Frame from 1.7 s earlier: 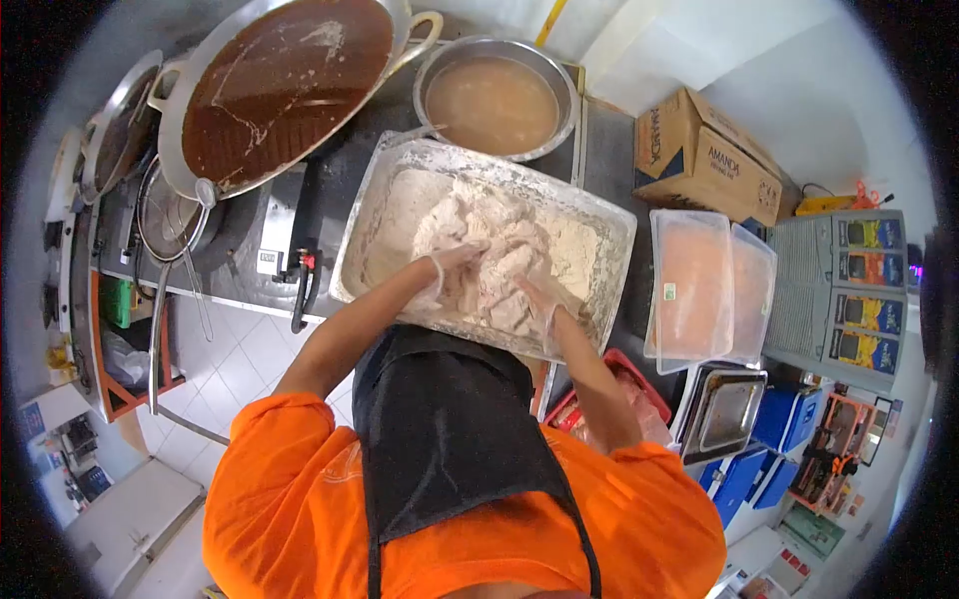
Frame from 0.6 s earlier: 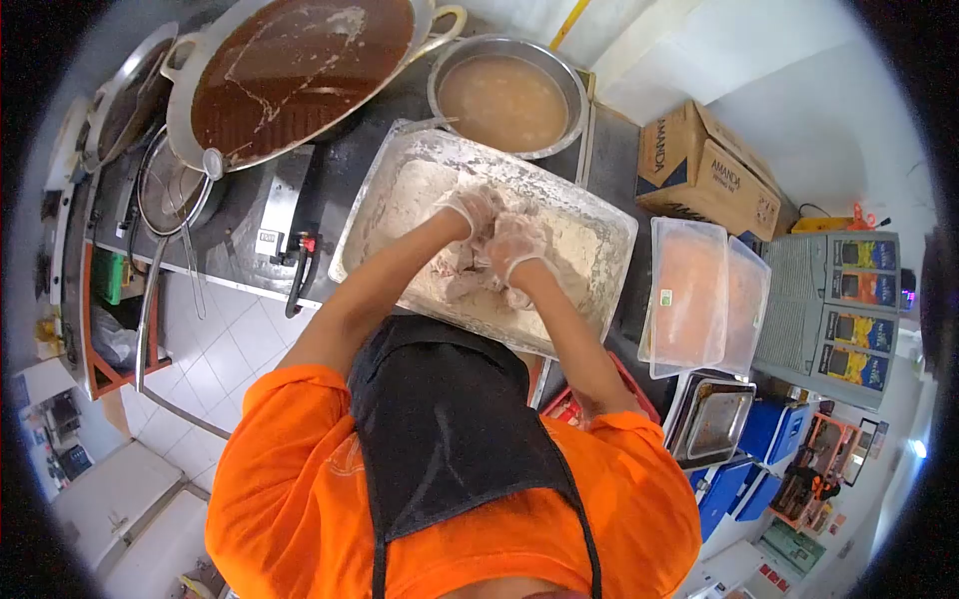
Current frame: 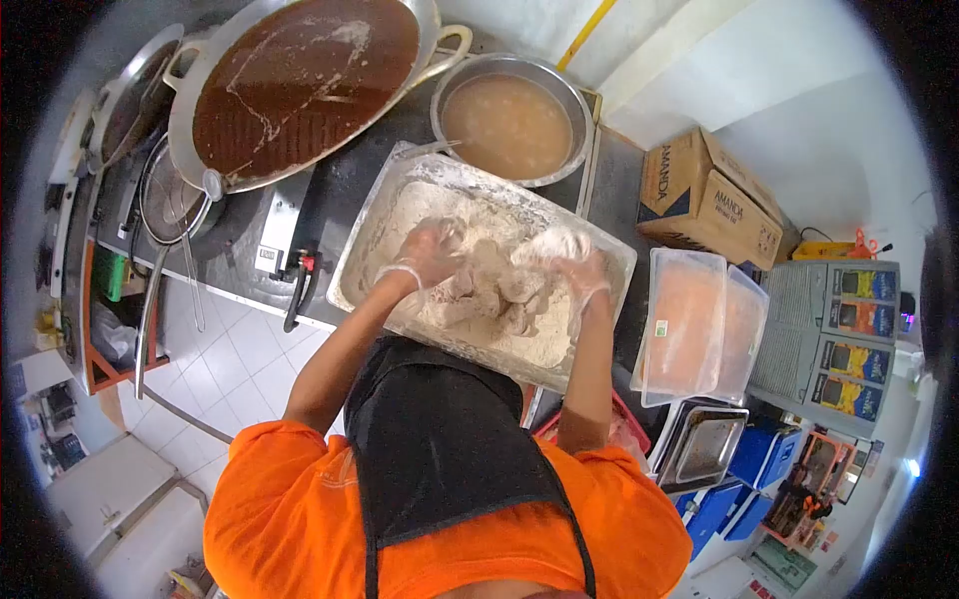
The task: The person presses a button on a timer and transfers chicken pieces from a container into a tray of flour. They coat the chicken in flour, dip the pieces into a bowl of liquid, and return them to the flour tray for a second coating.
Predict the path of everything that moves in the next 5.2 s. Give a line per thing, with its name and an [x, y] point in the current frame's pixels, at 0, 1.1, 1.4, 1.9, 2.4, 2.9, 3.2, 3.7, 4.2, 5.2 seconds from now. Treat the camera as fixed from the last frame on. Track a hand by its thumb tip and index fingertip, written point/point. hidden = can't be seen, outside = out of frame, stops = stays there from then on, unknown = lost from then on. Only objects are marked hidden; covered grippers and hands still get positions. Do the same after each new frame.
bunch of chicken pieces: [494, 285] [497, 299] [509, 308] [527, 302] [552, 164] [522, 106] [514, 126] stops
left hand: [461, 251]/[453, 228] [466, 291]/[457, 269] [480, 301]/[484, 278] [482, 297]/[478, 284] [464, 288]/[471, 268] [521, 139]/[519, 123] [518, 109]/[512, 102] [472, 216]/[472, 196] [473, 212]/[472, 197] [481, 189]/[471, 178]
right hand: [550, 255]/[568, 238] [526, 297]/[541, 267] [517, 328]/[538, 286] [526, 308]/[537, 276] [532, 159]/[549, 140] [538, 86]/[543, 76] [558, 206]/[557, 202] [483, 237]/[508, 223] [537, 317]/[560, 309] [545, 153]/[554, 141]

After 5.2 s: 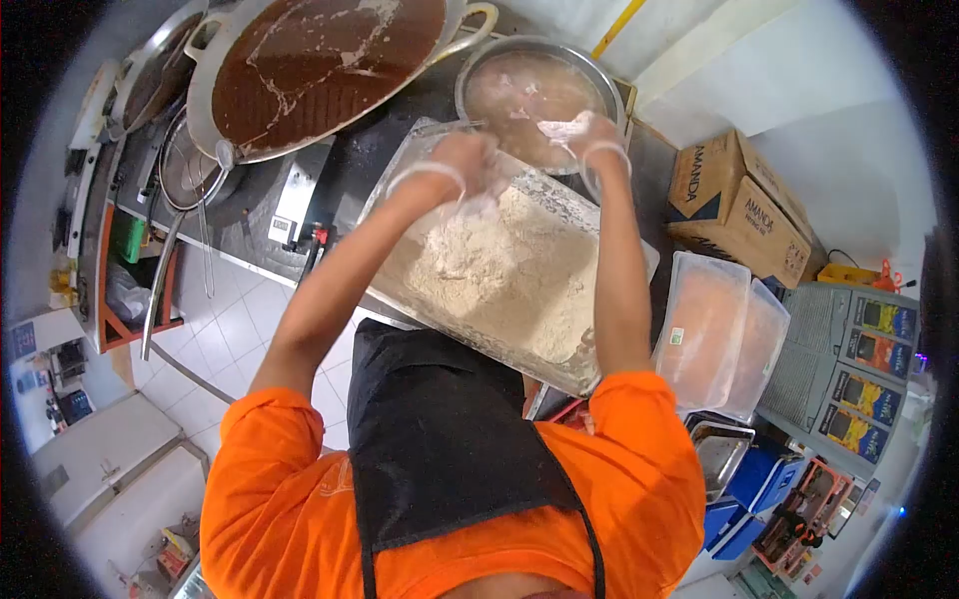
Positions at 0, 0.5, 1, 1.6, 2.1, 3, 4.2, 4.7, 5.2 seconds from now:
left hand: [498, 173]/[489, 161] [541, 125]/[547, 108] [463, 278]/[467, 260] [518, 283]/[518, 261] [432, 269]/[421, 251] [428, 272]/[410, 271] [426, 274]/[409, 268] [421, 283]/[407, 270] [430, 279]/[412, 271]
right hand: [571, 141]/[581, 129] [470, 237]/[485, 218] [533, 311]/[547, 276] [539, 262]/[523, 263] [560, 153]/[562, 149] [441, 229]/[442, 205] [447, 238]/[440, 225] [564, 272]/[566, 268] [505, 260]/[511, 261]

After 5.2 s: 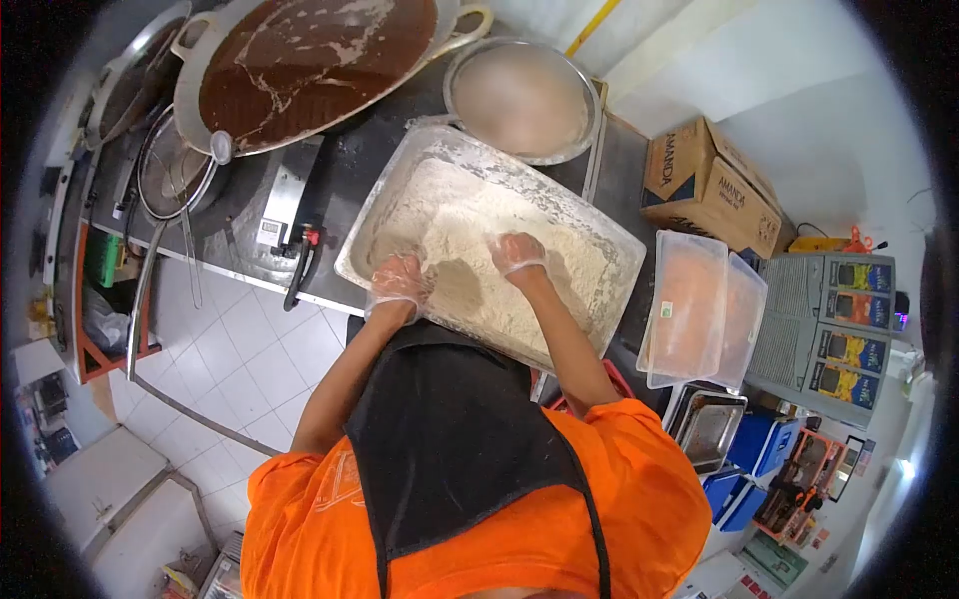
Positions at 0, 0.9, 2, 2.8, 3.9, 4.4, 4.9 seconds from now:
metal mesh strainer with long handle: [448, 118] [448, 118] [448, 118] [450, 117] [537, 106] [530, 110] [530, 112]
left hand: [430, 272]/[409, 266] [505, 258]/[496, 244] [511, 293]/[519, 279] [422, 277]/[411, 273] [413, 265]/[403, 263] stops
right hand: [500, 250]/[505, 251] [511, 206]/[499, 200] [521, 204]/[525, 203] [455, 116]/[428, 116] [528, 152]/[526, 151] [545, 161]/[544, 160] [552, 163]/[555, 162]

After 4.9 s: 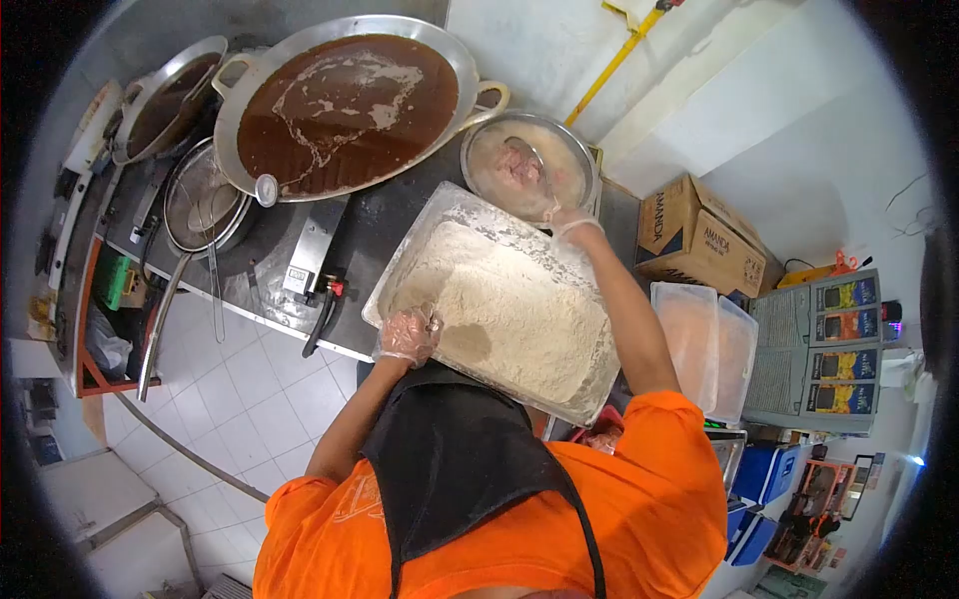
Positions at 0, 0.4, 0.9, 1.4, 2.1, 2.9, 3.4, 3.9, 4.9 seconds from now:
metal mesh strainer with long handle: [536, 180] [526, 194] [511, 182] [518, 179] [553, 192] [569, 163] [555, 186] [552, 190] [521, 287]
bunch of chicken pieces: [520, 166] [513, 174] [495, 163] [505, 153] [543, 170] [555, 136] [546, 163] [543, 164] [462, 309]
right hand: [556, 226]/[559, 225] [556, 214]/[556, 219] [546, 209]/[547, 218] [549, 208]/[550, 222] [579, 235]/[580, 247] [589, 217]/[584, 237] [567, 239]/[565, 255] [565, 240]/[559, 256] [553, 357]/[569, 361]

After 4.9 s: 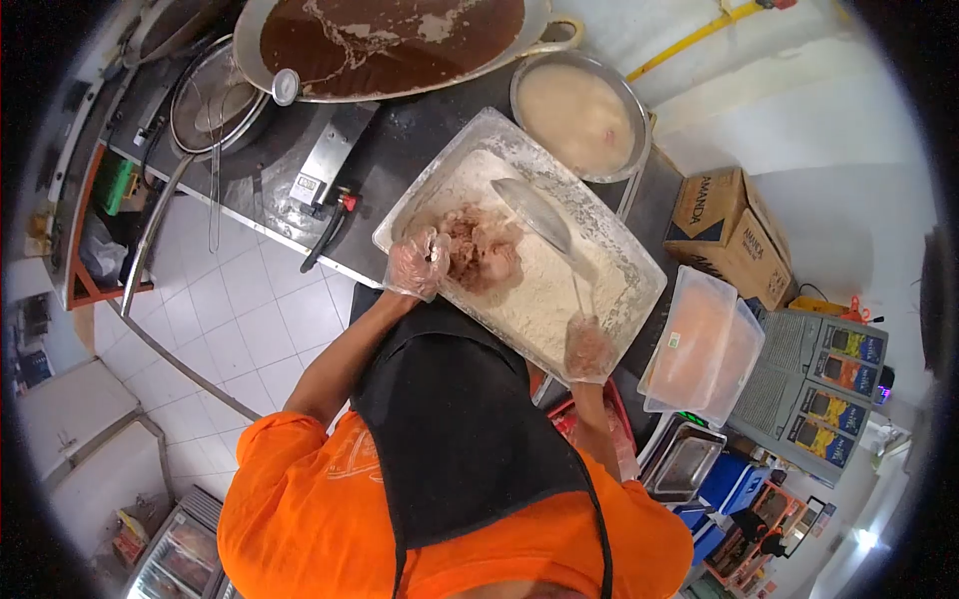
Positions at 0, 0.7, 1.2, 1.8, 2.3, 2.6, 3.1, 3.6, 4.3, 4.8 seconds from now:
metal mesh strainer with long handle: [551, 237] [631, 94] [628, 113] [593, 140] [570, 154] [572, 134] [580, 119] [592, 123] [614, 144] [604, 147]
bunch of large chicken pieces: hidden hidden hidden [564, 110] [556, 119] [563, 106] [579, 85] [588, 91] [614, 111] [614, 116]
right hand: [571, 319]/[584, 327] [667, 141]/[668, 145] [680, 162]/[687, 165] [631, 173]/[636, 183] [614, 167]/[611, 169] [599, 160]/[600, 171] [604, 160]/[604, 172] [613, 174]/[609, 183] [620, 193]/[613, 202] [603, 197]/[595, 210]

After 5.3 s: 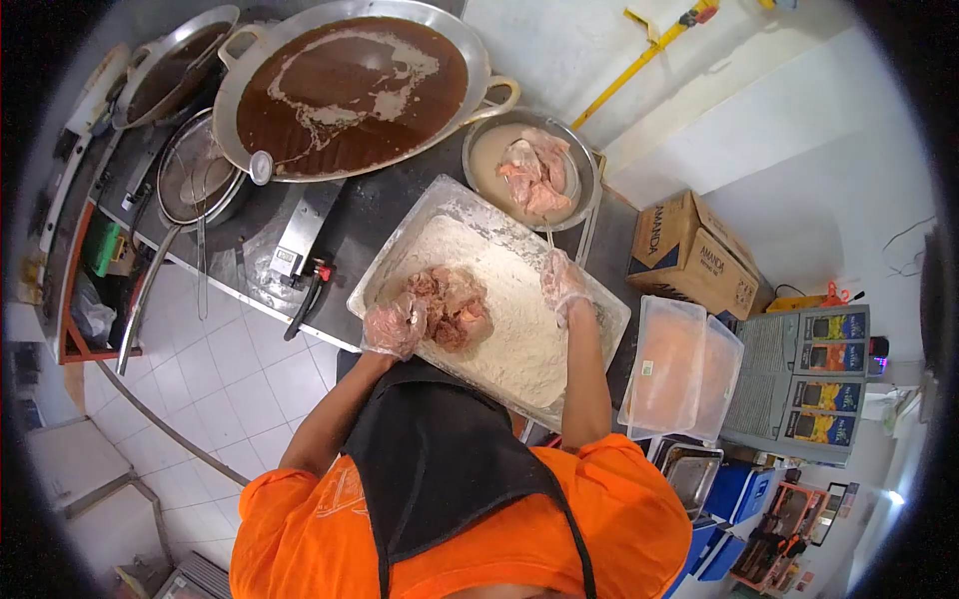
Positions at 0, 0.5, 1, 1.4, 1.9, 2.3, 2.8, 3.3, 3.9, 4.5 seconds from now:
metal mesh strainer with long handle: [542, 202] [523, 285] [557, 159] [568, 146] [543, 193] [520, 184] [553, 184] [575, 155] [555, 208] [551, 257]
bunch of large chicken pieces: [536, 172] [468, 270] stops
small bunch of chicken pieces: hidden hidden hidden hidden hidden [496, 147] [548, 148] [572, 111] [546, 165] [442, 268]
right hand: [554, 252]/[547, 263] [521, 378]/[536, 382] [602, 217]/[610, 228] [618, 160]/[623, 162] [582, 224]/[588, 235] [555, 219]/[557, 229] [569, 229]/[566, 244] [584, 214]/[578, 229] [549, 291]/[556, 287] [568, 347]/[566, 344]

